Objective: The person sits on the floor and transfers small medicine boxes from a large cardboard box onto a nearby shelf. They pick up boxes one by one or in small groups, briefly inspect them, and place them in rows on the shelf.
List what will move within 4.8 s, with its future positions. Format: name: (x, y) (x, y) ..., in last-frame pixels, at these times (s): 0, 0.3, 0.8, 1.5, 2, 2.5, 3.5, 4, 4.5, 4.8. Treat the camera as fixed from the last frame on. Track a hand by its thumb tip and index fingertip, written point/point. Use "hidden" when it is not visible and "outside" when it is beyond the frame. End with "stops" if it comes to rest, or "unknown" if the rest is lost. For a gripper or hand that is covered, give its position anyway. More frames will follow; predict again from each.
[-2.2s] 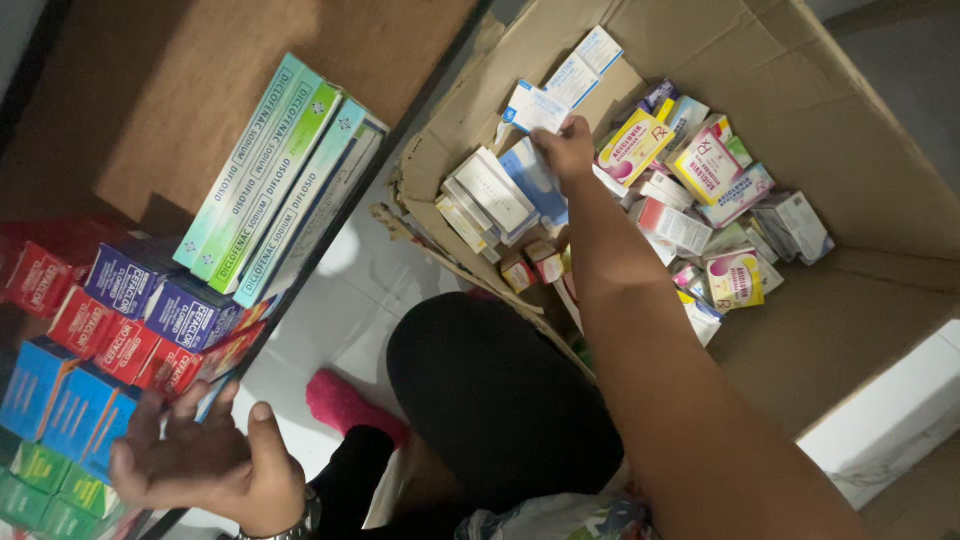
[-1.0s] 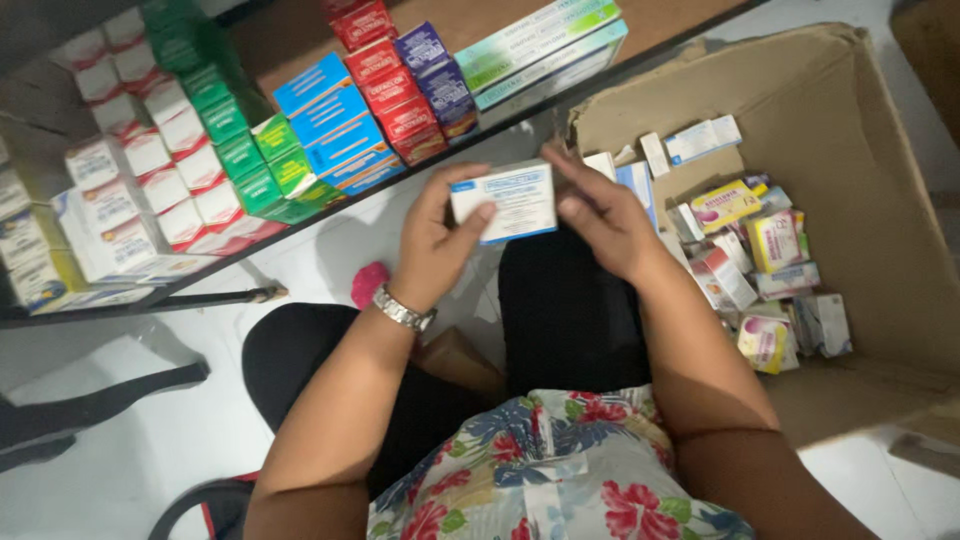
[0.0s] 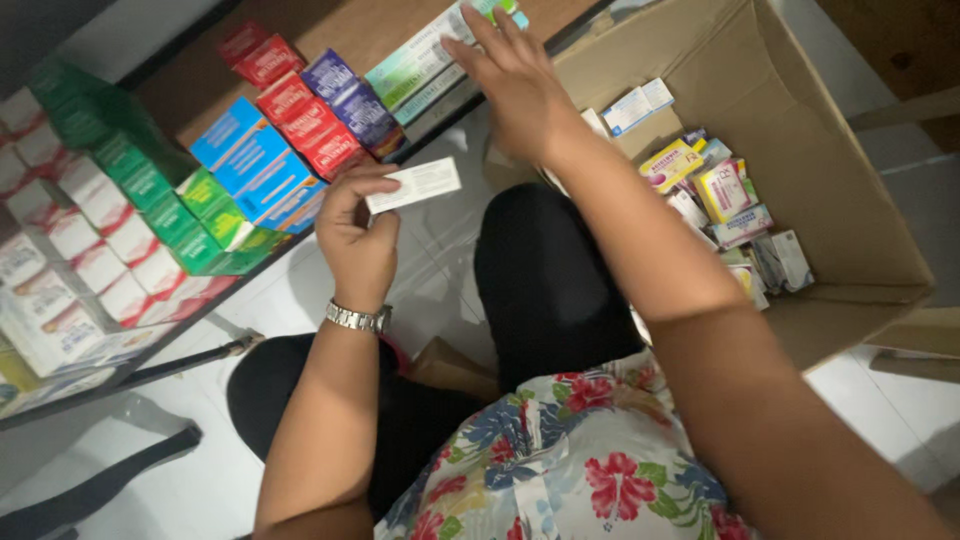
white and blue Piracetam box: (413, 185) (366, 179) (362, 176) (352, 180) (351, 178) (346, 174) (481, 31) (465, 66) stops
stack of long green Diclofenac boxes: (438, 63) (426, 73) (421, 10) (367, 34) (357, 40) (365, 48) (369, 56) stops
left hand: (392, 215)/(395, 189) (352, 216)/(348, 189) (350, 216)/(349, 188) (344, 217)/(340, 188) (343, 219)/(339, 188) (344, 210)/(333, 183) (359, 208)/(282, 167) (368, 205)/(298, 169) (368, 216)/(311, 187) (376, 218)/(328, 186)
right hand: (504, 105)/(446, 37) (474, 62)/(418, 25) (448, 41)/outside (407, 83)/(412, 19) (386, 88)/(383, 30) (384, 84)/(398, 40) (508, 30)/(494, 4) (480, 69)/(459, 56) unknown

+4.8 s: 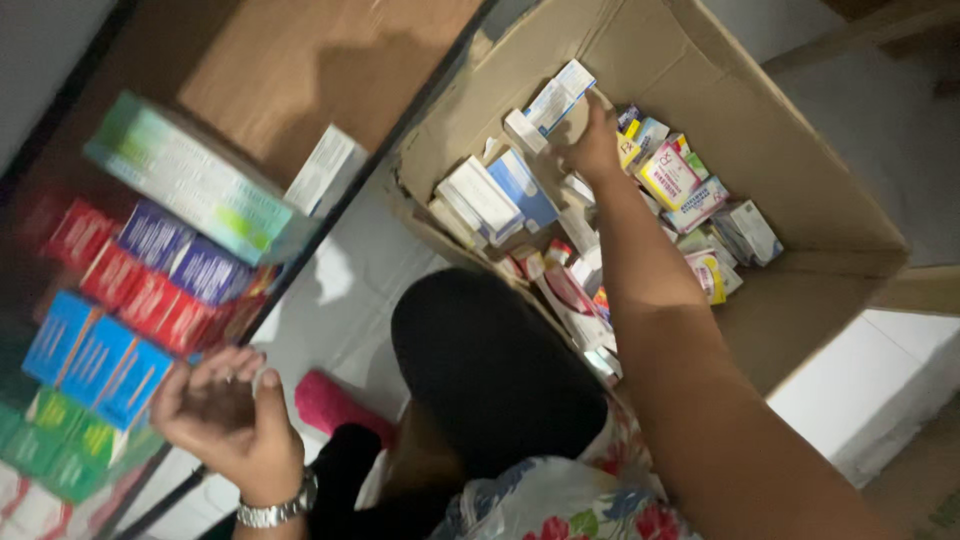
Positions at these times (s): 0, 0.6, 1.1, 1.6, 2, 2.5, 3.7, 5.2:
white and blue Piracetam box: (547, 106) (553, 120) (548, 124) (550, 92) outside outside outside hidden
white and blue Piracetam box: (525, 132) (525, 132) (526, 136) (518, 98) (66, 485) outside outside outside
left hand: (268, 373)/(188, 371) (272, 378)/(201, 377) (265, 383)/(199, 388) (289, 397)/(213, 401) (320, 414)/(149, 392) (254, 461)/(136, 391) (241, 486)/(211, 431) outside/(182, 456)
right hand: (547, 149)/(590, 88) (537, 163)/(575, 111) (531, 155)/(588, 115) (527, 114)/(572, 85) (315, 267)/(298, 106) (283, 341)/(251, 253) (316, 404)/(208, 394) outside

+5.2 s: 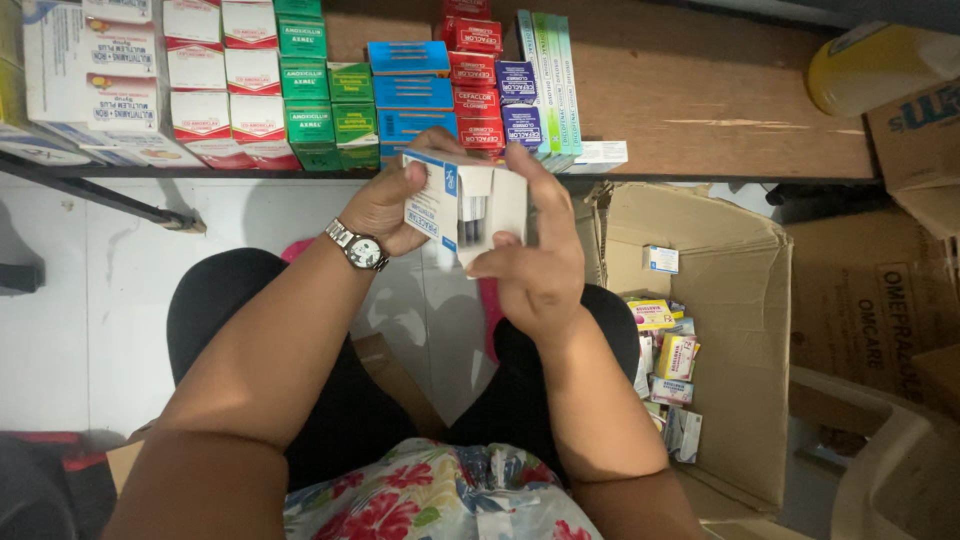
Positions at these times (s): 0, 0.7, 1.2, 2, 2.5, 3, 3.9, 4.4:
white and blue Piracetam box: hidden hidden hidden (480, 140) (475, 142) (543, 170) (582, 144) (596, 135)
white and blue Piracetam box: (454, 204) (478, 190) (477, 181) (471, 183) (463, 185) (476, 191) (493, 185) (484, 180)
left hand: (415, 169)/(455, 153) (470, 161)/(476, 150) (469, 160)/(460, 148) (478, 177)/(453, 152) (464, 169)/(442, 153) (484, 201)/(477, 161) (486, 193)/(470, 158) (478, 190)/(463, 155)
right hand: (490, 237)/(474, 259) (531, 207)/(532, 171) (534, 180)/(543, 143) (522, 172)/(520, 162) (484, 200)/(507, 158) (560, 175)/(586, 141) (622, 158)/(614, 110) (606, 162)/(602, 114)

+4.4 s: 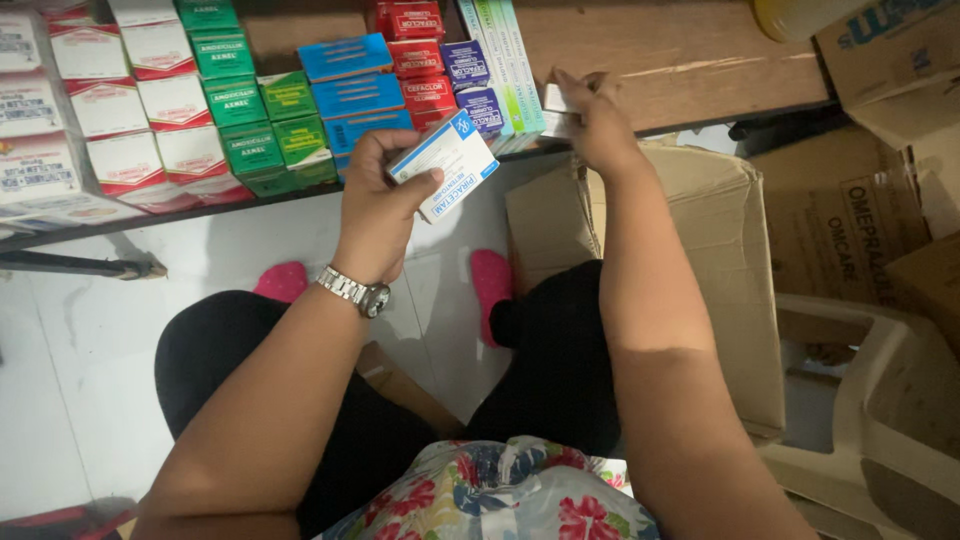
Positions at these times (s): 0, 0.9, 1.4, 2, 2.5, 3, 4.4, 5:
white and blue Piracetam box: (558, 125) (543, 99) (538, 105) stops
white and blue Piracetam box: (444, 165) (443, 169) (448, 169) (464, 163) (464, 147) (594, 29) (524, 54) (524, 54)
left hand: (439, 177)/(418, 141) (438, 177)/(416, 143) (438, 177)/(417, 144) (447, 161)/(428, 138) (444, 148)/(429, 140) (444, 171)/(426, 141) (452, 182)/(440, 159) (444, 180)/(432, 158)
right hand: (573, 124)/(563, 73) (554, 111)/(556, 100) (566, 95)/(568, 87) (533, 126)/(528, 100) (496, 170)/(508, 89) (610, 22)/(644, 11) (554, 112)/(554, 112) (554, 113)/(559, 106)

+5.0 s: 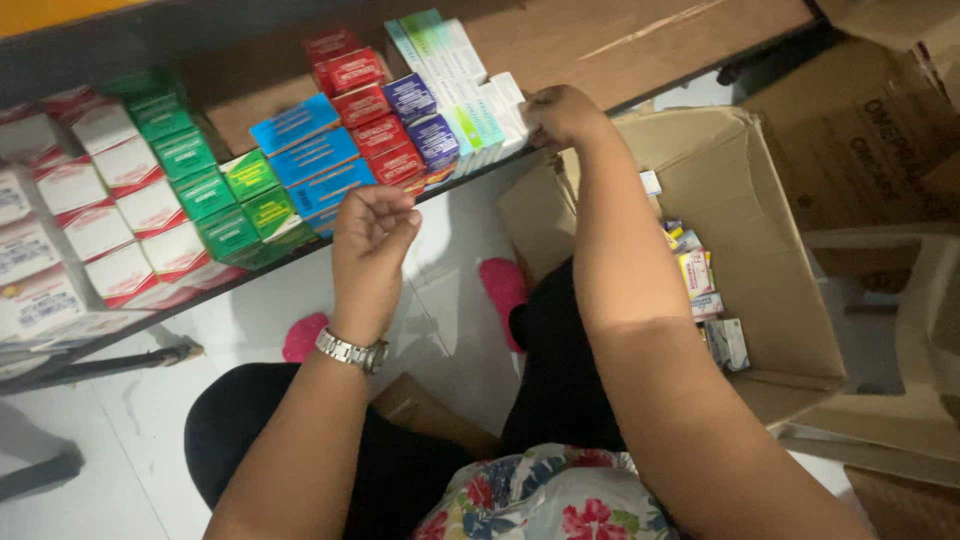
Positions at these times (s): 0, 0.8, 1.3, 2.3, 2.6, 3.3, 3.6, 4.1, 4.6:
white and blue Piracetam box: (513, 102) (550, 119) (576, 131) stops
white and blue Piracetam box: (650, 183) (650, 183) (650, 183) (650, 183) (652, 209) (618, 236) (680, 219) (754, 209) (551, 163)
left hand: (416, 219)/(399, 201) (441, 231)/(423, 210) (482, 245)/(467, 228) (612, 263)/(612, 261) (625, 264)/(624, 260) (626, 263)/(625, 260) (611, 265)/(611, 263) (569, 266)/(582, 251) (522, 235)/(473, 170)
right hand: (521, 116)/(526, 106) (518, 147)/(493, 74) (573, 153)/(591, 107) (603, 253)/(627, 228) (602, 251)/(617, 216) (577, 260)/(595, 230) (614, 243)/(639, 225) (734, 199)/(668, 183) (550, 154)/(526, 122)

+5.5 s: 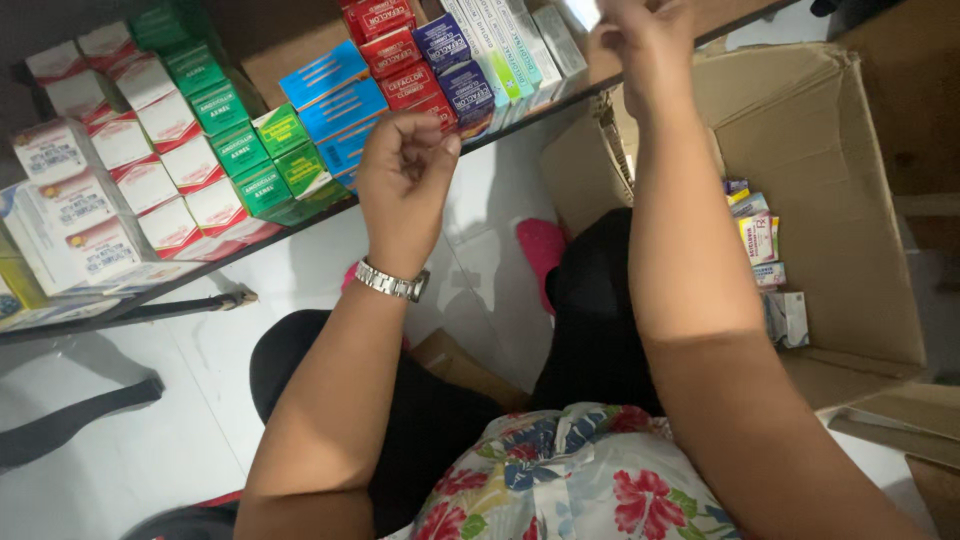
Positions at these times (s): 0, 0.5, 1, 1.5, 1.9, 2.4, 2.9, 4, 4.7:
white and blue Piracetam box: (582, 12) outside outside outside outside outside outside hidden hidden
purple Cefaclor box: (737, 181) (737, 181) (737, 181) (737, 181) (741, 176) (747, 171) (752, 165) outside outside
left hand: (457, 143)/(437, 125) (482, 179)/(474, 168) (489, 174)/(480, 176) (469, 229)/(474, 224) (440, 274)/(445, 263) (449, 273)/(455, 262) (491, 266)/(496, 258) (531, 219)/(533, 213) (523, 219)/(526, 213)
right hand: (600, 9)/(607, 1) outside (669, 97)/(679, 89) (681, 195)/(700, 170) (690, 188)/(700, 167) (685, 191)/(710, 172) (780, 154)/(757, 158) outside (469, 11)/outside

